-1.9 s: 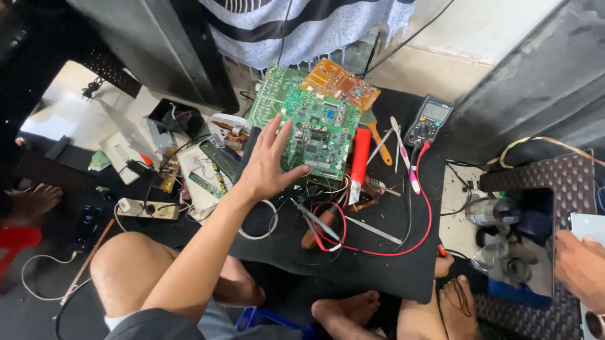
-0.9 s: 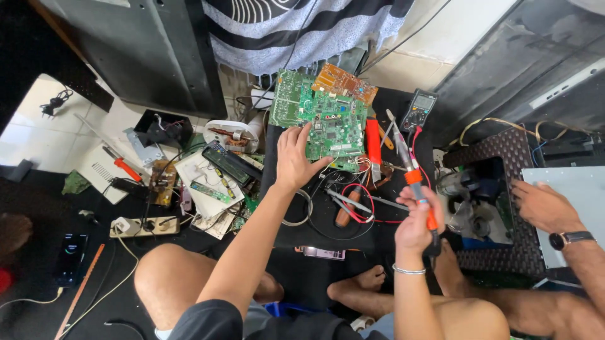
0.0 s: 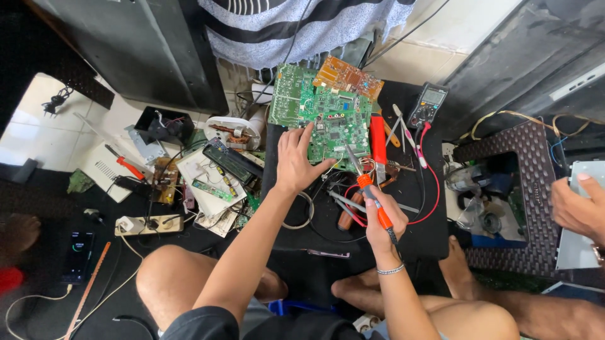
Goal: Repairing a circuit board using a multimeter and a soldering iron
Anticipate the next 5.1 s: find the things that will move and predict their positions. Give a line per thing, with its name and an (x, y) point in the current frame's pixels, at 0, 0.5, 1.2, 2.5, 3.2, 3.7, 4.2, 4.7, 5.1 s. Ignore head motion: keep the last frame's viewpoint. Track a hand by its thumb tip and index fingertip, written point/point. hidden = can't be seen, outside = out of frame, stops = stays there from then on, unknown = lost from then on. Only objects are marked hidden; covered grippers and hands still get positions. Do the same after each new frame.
orange soldering iron: (366, 184) (366, 186) (363, 187) (392, 188) (439, 193) stops
left hand: (334, 163)/(312, 124) (334, 163)/(312, 124) (334, 162)/(311, 123) (334, 161)/(311, 121) (321, 306)/(322, 296) (323, 327)/(314, 334) (330, 324)/(330, 329) (334, 326)/(338, 324) (332, 321)/(333, 313)
right hand: (370, 197)/(371, 187) (368, 198)/(369, 188) (362, 202)/(364, 192) (387, 207)/(393, 195) (424, 206)/(432, 196) stops

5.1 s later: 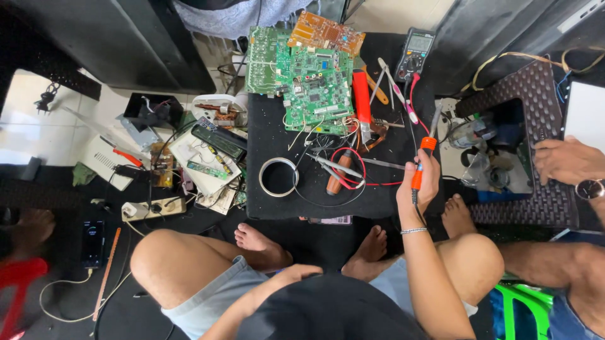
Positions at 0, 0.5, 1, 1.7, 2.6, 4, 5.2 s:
orange soldering iron: (427, 146) (428, 146) (428, 144) (427, 144) (429, 123) (374, 71) (355, 99)
left hand: (322, 282)/(325, 275) (317, 177)/(312, 174) (306, 158)/(303, 156) (323, 170)/(313, 168) (292, 100)/(293, 103) (348, 109)/(352, 110) (313, 101)/(309, 97)
right hand: (413, 163)/(421, 151) (413, 160)/(422, 149) (413, 160)/(421, 149) (413, 159)/(420, 149) (417, 145)/(424, 130) (359, 103)/(360, 91) (346, 123)/(349, 110)

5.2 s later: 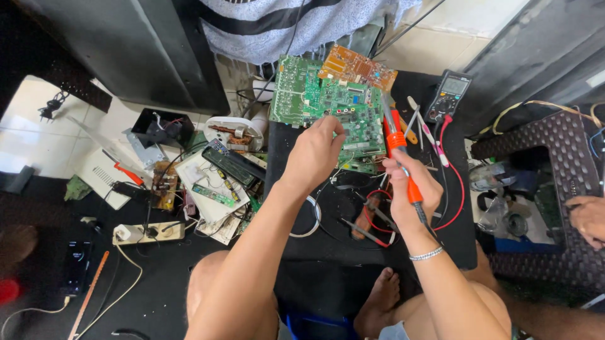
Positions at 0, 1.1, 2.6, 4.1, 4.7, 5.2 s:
orange soldering iron: (397, 144) (381, 185) (377, 186) (374, 187) stops
left hand: (345, 140)/(341, 135) (350, 135)/(346, 135) (348, 136)/(347, 136) (324, 141)/(307, 136) (324, 142)/(305, 149) (325, 143)/(306, 149)
right hand: (385, 169)/(388, 154) (392, 205)/(388, 190) (382, 208)/(379, 191) (377, 210)/(376, 193) stops

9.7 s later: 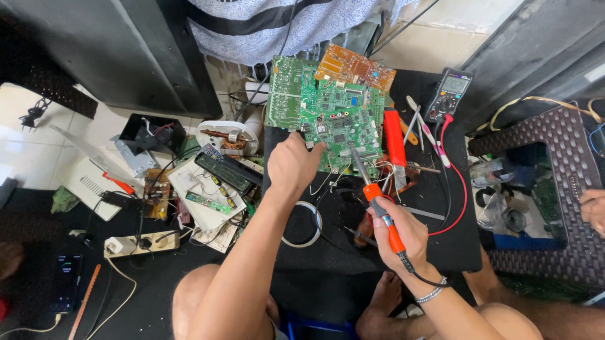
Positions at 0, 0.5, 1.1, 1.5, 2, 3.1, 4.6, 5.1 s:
orange soldering iron: (373, 194) (373, 191) (374, 193) (371, 194) (370, 194) (374, 194) (508, 130) (528, 137)
left hand: (323, 147)/(303, 151) (323, 147)/(304, 152) (324, 148)/(304, 152) (323, 148)/(304, 152) (323, 148)/(303, 152) (324, 148)/(304, 152) (349, 187)/(348, 182) (422, 218)/(421, 215)
right hand: (379, 217)/(376, 200) (377, 215)/(376, 197) (378, 217)/(377, 200) (377, 216)/(376, 200) (376, 217)/(373, 200) (379, 217)/(378, 200) (504, 159)/(508, 141) (517, 162)/(523, 146)

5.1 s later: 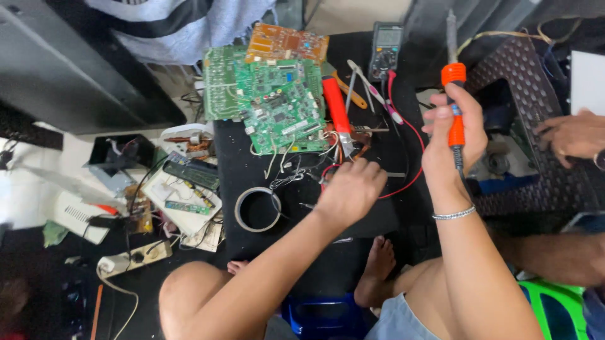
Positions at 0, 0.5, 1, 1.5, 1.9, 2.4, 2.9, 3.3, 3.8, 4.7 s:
orange soldering iron: (454, 78) (482, 69) (339, 114) (334, 104) (352, 96) (349, 97) (349, 100) (347, 101) (346, 103) (341, 95)
metal tweezers: (389, 175) (406, 149) (314, 142) (289, 139) (274, 161) (278, 160) (279, 159) (280, 158) (279, 160) (312, 197)
left hand: (382, 181)/(381, 179) (391, 154)/(392, 151) (321, 141)/(322, 132) (309, 138)/(306, 135) (281, 140)/(281, 136) (283, 139)/(286, 134) (282, 138)/(286, 132) (282, 137)/(287, 132) (284, 137)/(290, 132) (326, 172)/(332, 157)
right hand: (448, 106)/(452, 89) (467, 100)/(471, 81) (345, 139)/(343, 123) (331, 138)/(330, 122) (344, 127)/(350, 108) (343, 130)/(347, 112) (343, 131)/(345, 114) (343, 132)/(344, 116) (342, 134)/(343, 117) (340, 123)/(347, 99)

